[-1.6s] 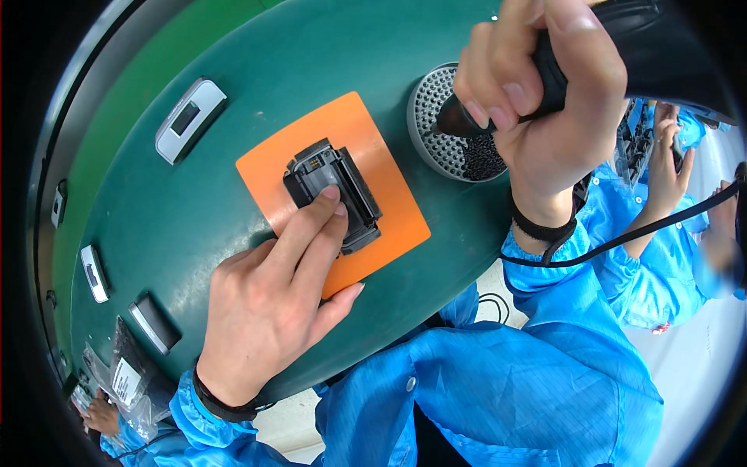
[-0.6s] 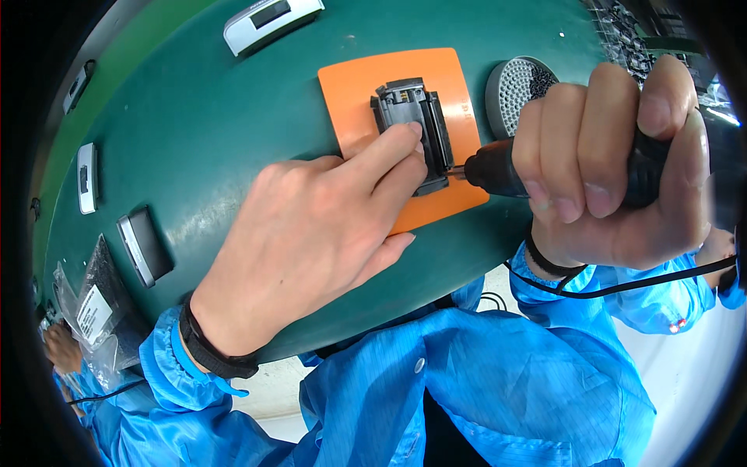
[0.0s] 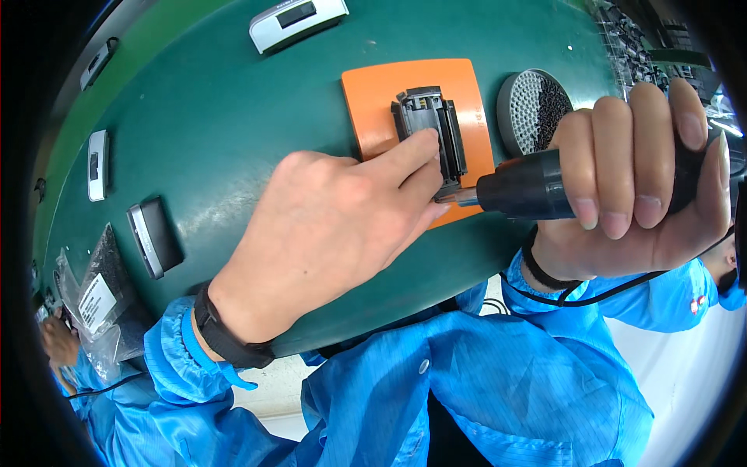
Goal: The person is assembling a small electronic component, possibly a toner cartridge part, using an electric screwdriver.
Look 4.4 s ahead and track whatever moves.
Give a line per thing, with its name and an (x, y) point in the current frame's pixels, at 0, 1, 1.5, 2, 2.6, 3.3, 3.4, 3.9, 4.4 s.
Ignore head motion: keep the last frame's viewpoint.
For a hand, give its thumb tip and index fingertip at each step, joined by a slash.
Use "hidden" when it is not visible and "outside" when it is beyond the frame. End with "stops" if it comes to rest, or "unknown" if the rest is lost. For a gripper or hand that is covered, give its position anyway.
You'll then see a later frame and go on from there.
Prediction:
black electric screwdriver: (607, 181) (624, 185) (612, 202) (614, 213) (669, 138) (653, 137) (663, 149) (608, 186) (594, 181)
left hand: (415, 212)/(415, 171) (416, 218)/(416, 170) (415, 222)/(415, 173) (414, 222)/(414, 173) (402, 230)/(409, 166) (402, 231)/(405, 167) (404, 228)/(407, 165) (407, 220)/(413, 159) (416, 218)/(420, 155)
right hand: (720, 176)/(692, 145) (723, 203)/(693, 171) (688, 208)/(646, 183) (662, 221)/(613, 177) (688, 123)/(665, 102) (678, 122)/(653, 105) (700, 137)/(675, 111) (710, 167)/(679, 168) (697, 161)/(659, 158)

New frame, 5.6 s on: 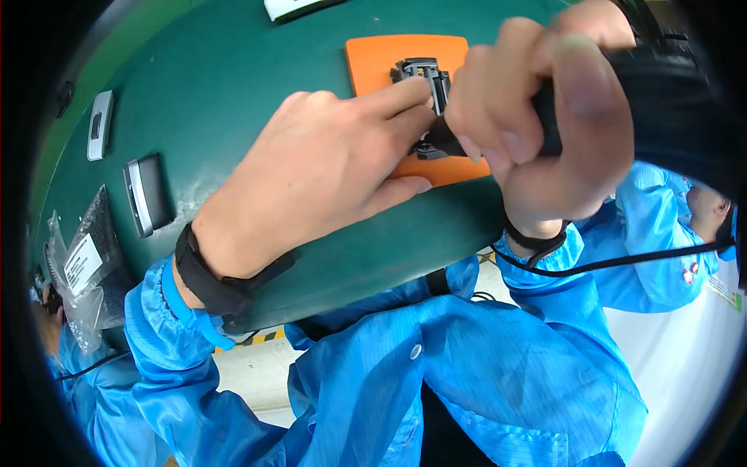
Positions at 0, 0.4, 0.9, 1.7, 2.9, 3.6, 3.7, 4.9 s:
black electric screwdriver: (595, 111) (643, 166) (654, 191) (643, 179) (651, 187) (646, 181) (646, 179) (640, 86)
black and silver plastic housing: (421, 107) (451, 98) (534, 132) hidden outside stops
black and silver plastic housing: outside outside outside outside (377, 80) (393, 120) (391, 120) (375, 126)
left hand: (413, 178)/(415, 132) (397, 141)/(413, 119) (434, 87)/(435, 116) unknown
right hand: (624, 101)/(527, 40) (694, 171)/(688, 157) (683, 184)/(671, 173) (654, 157)/(643, 157) (657, 170)/(646, 165) (665, 170)/(654, 161) (669, 169)/(659, 160) (666, 74)/(643, 66)

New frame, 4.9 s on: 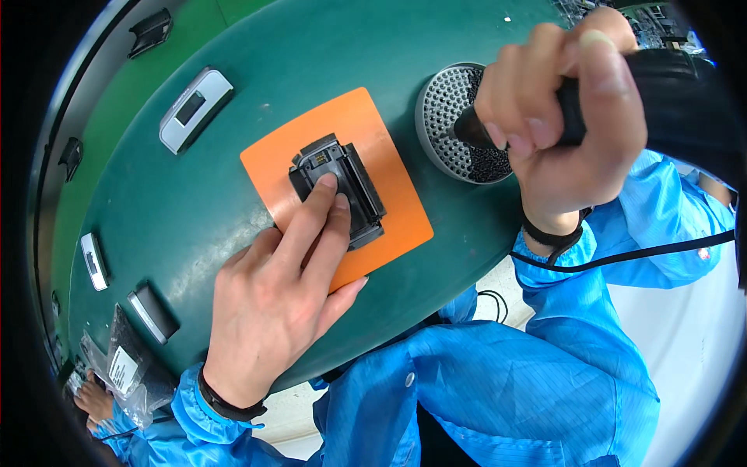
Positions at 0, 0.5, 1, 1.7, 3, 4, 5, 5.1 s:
black electric screwdriver: (607, 107) (544, 107) (437, 118) (395, 112) (616, 96) (528, 232) (485, 303) (485, 320)
black and silver plastic housing: (336, 193) (346, 185) (346, 185) (341, 187) (351, 197) (348, 188) (348, 196) (348, 197)
left hand: (342, 288)/(329, 209) (344, 285)/(348, 211) (344, 285)/(347, 212) (347, 281)/(349, 213) (344, 289)/(353, 216) (344, 286)/(347, 214) (349, 285)/(351, 220) (349, 285)/(350, 223)

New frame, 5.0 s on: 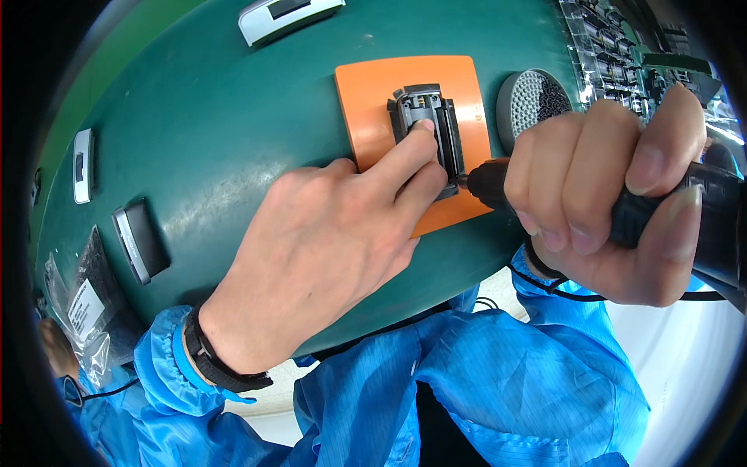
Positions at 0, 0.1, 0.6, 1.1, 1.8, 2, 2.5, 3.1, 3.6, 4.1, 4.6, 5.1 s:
black electric screwdriver: (624, 210) (628, 221) (681, 162) (660, 127) (656, 121) (657, 124) (655, 93) hidden hidden (619, 67) (661, 92) (668, 99)
black and silver plastic housing: (425, 140) (426, 140) (415, 145) (406, 148) (404, 147) (407, 146) (416, 138) (424, 140) (426, 141) (423, 139) (422, 140) (401, 144)
right hand: (695, 231)/(656, 184) (685, 255)/(648, 198) unknown

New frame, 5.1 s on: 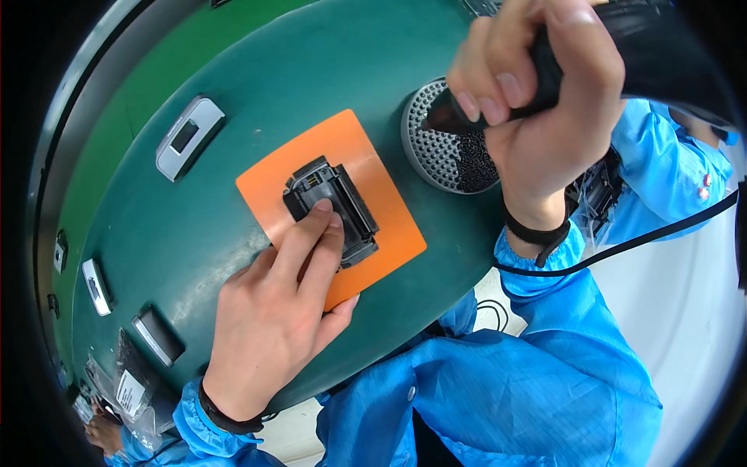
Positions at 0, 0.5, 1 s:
black electric screwdriver: (584, 64) (554, 62) (567, 142)
right hand: outside/(560, 23) outside/(525, 20) unknown

